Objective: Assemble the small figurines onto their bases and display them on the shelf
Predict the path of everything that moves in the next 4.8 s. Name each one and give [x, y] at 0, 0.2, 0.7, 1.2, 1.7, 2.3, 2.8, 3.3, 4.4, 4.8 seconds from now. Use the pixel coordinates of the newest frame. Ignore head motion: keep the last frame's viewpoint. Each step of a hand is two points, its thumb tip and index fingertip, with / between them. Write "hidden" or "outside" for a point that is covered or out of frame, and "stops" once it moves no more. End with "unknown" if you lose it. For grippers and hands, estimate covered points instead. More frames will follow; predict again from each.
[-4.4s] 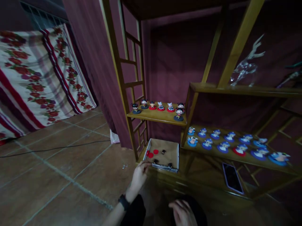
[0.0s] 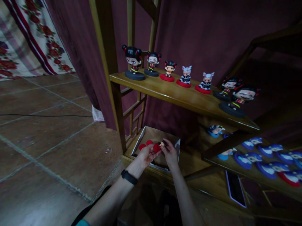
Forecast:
left hand: [155, 146]/[155, 146] [155, 145]/[156, 145] [156, 144]/[156, 146] [156, 145]/[157, 146] [157, 145]/[157, 147] [157, 148]/[157, 147] [156, 148]/[156, 147] [157, 149]/[156, 148] [159, 148]/[158, 148] [160, 148]/[159, 147]
right hand: [162, 146]/[163, 139] [162, 146]/[163, 139] [163, 147]/[164, 140] [163, 147]/[163, 140] [162, 148]/[162, 141] [160, 148]/[161, 139] [160, 148]/[159, 144] [159, 149]/[159, 147] [159, 150]/[160, 144] [162, 149]/[161, 145]

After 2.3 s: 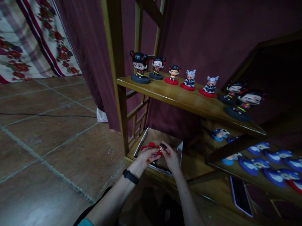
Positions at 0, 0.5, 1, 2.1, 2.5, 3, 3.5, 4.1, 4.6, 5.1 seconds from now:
left hand: [160, 150]/[159, 150] [159, 150]/[158, 149] [159, 151]/[159, 151] [162, 151]/[160, 150] [163, 151]/[161, 150] [165, 156]/[164, 147] [163, 155]/[162, 145] stops
right hand: [163, 151]/[163, 142] [162, 150]/[161, 147] [162, 152]/[162, 150] [162, 152]/[162, 146] [165, 151]/[163, 148] [166, 150]/[165, 148] [164, 149]/[164, 148] [166, 150]/[164, 147] [167, 150]/[166, 146] [164, 150]/[163, 146]

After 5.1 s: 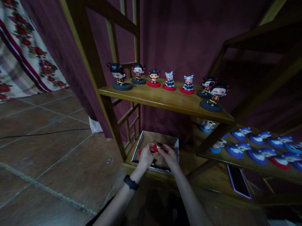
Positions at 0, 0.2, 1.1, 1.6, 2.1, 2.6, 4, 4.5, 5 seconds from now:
small black-haired figurine: [159, 146] [160, 148] [158, 146] [158, 147] [157, 147] [155, 157] outside outside [186, 217]
round red base: [155, 148] [155, 149] [156, 149] [156, 150] [156, 151] [153, 163] outside outside outside
left hand: [160, 153]/[157, 147] [161, 155]/[158, 148] [161, 153]/[156, 147] [161, 155]/[157, 146] [161, 155]/[155, 146] [161, 168]/[155, 158] unknown
right hand: [159, 150]/[159, 146] [159, 151]/[159, 147] [161, 149]/[161, 147] [162, 149]/[161, 147] [162, 151]/[161, 148] [160, 164]/[160, 157] outside/[192, 218] outside outside/[201, 217]

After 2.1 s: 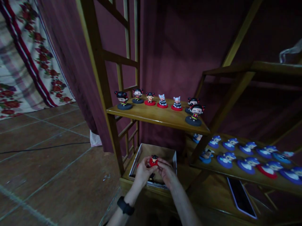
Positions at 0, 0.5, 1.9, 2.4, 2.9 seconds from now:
small black-haired figurine: [154, 159] [152, 169] [163, 218] [167, 224] [169, 208]
round red base: [153, 163] [150, 174] outside outside outside
left hand: [158, 167]/[153, 159] [157, 180]/[152, 170] outside outside/[170, 221] outside/[165, 214]
right hand: [159, 163]/[158, 160] [157, 176]/[157, 169] outside/[176, 215] outside [183, 225]/[183, 213]

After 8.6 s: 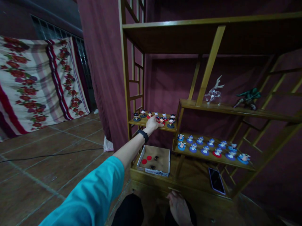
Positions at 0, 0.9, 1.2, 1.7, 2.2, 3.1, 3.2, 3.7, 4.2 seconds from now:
small black-haired figurine: [152, 168] [152, 168] [152, 168] [152, 168] [155, 163] [160, 153] [159, 153] [159, 151] [157, 151]
round red base: [144, 161] [144, 161] [144, 161] [144, 161] [147, 159] [153, 154] stops
left hand: [164, 127]/[157, 116] [149, 133]/[149, 126] [141, 160]/[142, 157] [145, 161]/[147, 159] [145, 163]/[147, 161] [153, 158]/[154, 151] [154, 156]/[153, 151] [153, 153]/[155, 153] [153, 153]/[155, 153]
right hand: [174, 200]/[168, 201] [173, 200]/[166, 199] [167, 182]/[163, 182] [157, 159]/[156, 159] unknown

